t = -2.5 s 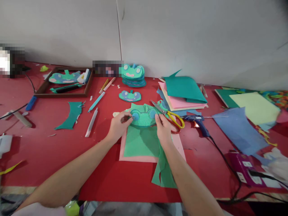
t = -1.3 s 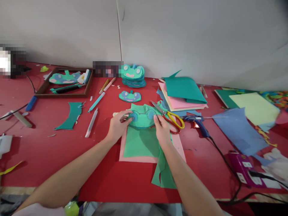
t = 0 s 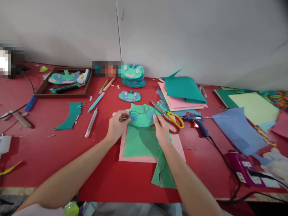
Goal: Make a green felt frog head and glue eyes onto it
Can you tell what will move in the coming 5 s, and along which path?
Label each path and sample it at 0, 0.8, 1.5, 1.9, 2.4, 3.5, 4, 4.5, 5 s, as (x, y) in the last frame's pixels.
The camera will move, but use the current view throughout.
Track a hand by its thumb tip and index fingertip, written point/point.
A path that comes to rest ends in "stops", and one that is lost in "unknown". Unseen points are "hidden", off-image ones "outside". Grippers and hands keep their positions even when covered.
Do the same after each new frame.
blue felt eye circle: (134, 117) (133, 117) (129, 113) (135, 120) (134, 119) (134, 119) stops
left hand: (131, 119)/(129, 115) (130, 117)/(129, 116) (126, 115)/(124, 113) (133, 119)/(133, 119) (131, 119)/(131, 118) (132, 118)/(129, 117) stops

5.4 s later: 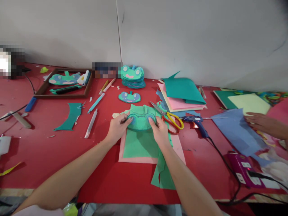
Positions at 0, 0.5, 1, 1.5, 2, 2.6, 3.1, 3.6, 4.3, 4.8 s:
blue felt eye circle: (150, 119) (151, 119) (150, 119) (150, 119) (151, 120) (147, 116) (150, 118) (148, 118) (148, 117) (145, 117)
left hand: (132, 118)/(127, 124) (129, 116)/(127, 123) (128, 116)/(125, 124) (133, 119)/(129, 125) (133, 120)/(129, 125) (134, 119)/(132, 123) (136, 120)/(134, 124) (135, 120)/(134, 123) (135, 122)/(133, 125) (133, 119)/(131, 123)
right hand: (150, 119)/(153, 125) (150, 119)/(154, 126) (150, 119)/(154, 127) (151, 119)/(153, 125) (150, 119)/(153, 126) (161, 116)/(157, 114) (150, 119)/(151, 117) (148, 120)/(152, 118) (151, 121)/(149, 119) (149, 120)/(148, 120)

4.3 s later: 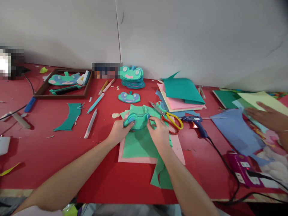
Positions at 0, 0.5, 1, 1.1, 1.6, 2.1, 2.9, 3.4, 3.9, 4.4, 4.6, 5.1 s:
left hand: (134, 123)/(132, 125) (133, 119)/(131, 123) (133, 119)/(131, 123) (133, 119)/(131, 123) (134, 119)/(132, 123) (136, 121)/(135, 124) (131, 118)/(130, 121) (130, 118)/(129, 122) (130, 118)/(130, 120) (130, 117)/(131, 119) (130, 117)/(130, 119) (130, 117)/(130, 121)
right hand: (150, 122)/(149, 119) (148, 120)/(148, 120) (149, 119)/(150, 121) (150, 119)/(150, 121) (153, 118)/(154, 114) (149, 119)/(151, 125) (147, 121)/(150, 126) (146, 122)/(149, 126) (146, 121)/(150, 126) (147, 120)/(151, 127) stops

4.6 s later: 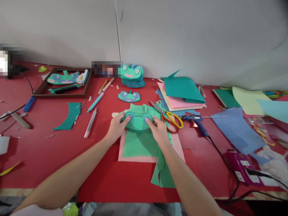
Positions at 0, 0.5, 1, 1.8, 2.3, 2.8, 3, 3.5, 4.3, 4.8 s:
green felt frog head: (138, 122) (138, 123) (138, 123) (141, 126) stops
blue felt eye circle: (129, 118) (129, 118) (130, 118) (134, 122) stops
small white felt circle: (114, 115) (114, 115) (114, 115) (114, 115) hidden hidden hidden (113, 112) (111, 108) (124, 111)
small white felt circle: hidden hidden hidden hidden hidden hidden hidden (113, 112) (111, 108) (124, 111)
small white felt circle: (117, 114) (117, 114) (117, 114) (117, 114) hidden hidden hidden (113, 112) (111, 108) (111, 107)
left hand: (130, 116)/(130, 119) (130, 117)/(130, 120) (131, 117)/(129, 122) (129, 122)/(129, 115) (118, 113)/(119, 112) (117, 114)/(117, 115) (116, 114)/(117, 115) (113, 111)/(112, 111) (112, 110)/(110, 110) (125, 111)/(122, 112)
right hand: (147, 119)/(151, 126) (148, 119)/(153, 126) (147, 120)/(150, 126) (152, 124)/(153, 119) (153, 123)/(152, 120) (152, 123)/(151, 120) (152, 123)/(151, 120) (152, 123)/(151, 121) (152, 123)/(152, 121) (155, 119)/(151, 118)

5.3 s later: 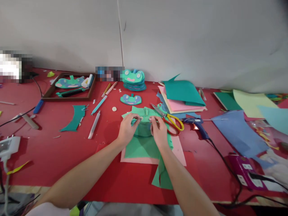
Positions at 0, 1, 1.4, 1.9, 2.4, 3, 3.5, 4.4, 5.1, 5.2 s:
small white felt circle: (141, 119) (148, 104) (153, 115) (154, 118) (155, 118) (145, 121) stops
small white felt circle: (141, 119) (148, 104) (153, 115) (154, 118) (155, 118) (145, 121) (147, 118) (153, 116) (151, 118) (151, 119)
left hand: (140, 119)/(140, 118) (149, 103)/(146, 104) (155, 116)/(153, 115) (156, 118)/(154, 117) (157, 118)/(155, 118) (144, 119)/(142, 118) stops
right hand: (154, 118)/(150, 118) (157, 118)/(151, 117) (157, 116)/(155, 116) (158, 117)/(157, 119) (159, 117)/(158, 119) (148, 121)/(147, 124) (149, 120)/(148, 123) (156, 118)/(155, 117) (154, 119)/(155, 117) (153, 119)/(156, 115)

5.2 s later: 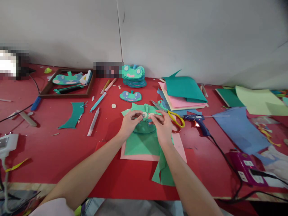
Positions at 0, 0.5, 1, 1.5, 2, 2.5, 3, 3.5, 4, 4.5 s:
small white felt circle: (144, 115) (146, 118) (146, 117) (146, 116) (145, 115) (144, 114) (146, 117) (147, 116) (145, 113) (138, 111)
small white felt circle: (151, 115) (147, 118) (147, 117) (147, 116) (150, 115) (153, 114) (146, 117) (148, 116) (157, 113) (156, 113)
left hand: (144, 115)/(144, 114) (145, 118)/(145, 117) (146, 117)/(145, 117) (145, 116)/(144, 116) (144, 115)/(145, 115) (143, 115)/(144, 114) (146, 118)/(145, 116) (146, 118)/(145, 117) (142, 115)/(142, 116) (135, 113)/(136, 113)
right hand: (154, 116)/(157, 112) (149, 118)/(149, 114) (152, 116)/(151, 116) (150, 117)/(150, 117) (153, 116)/(152, 116) (157, 115)/(155, 114) (150, 118)/(149, 118) (152, 117)/(150, 117) (161, 114)/(159, 114) (161, 113)/(158, 114)

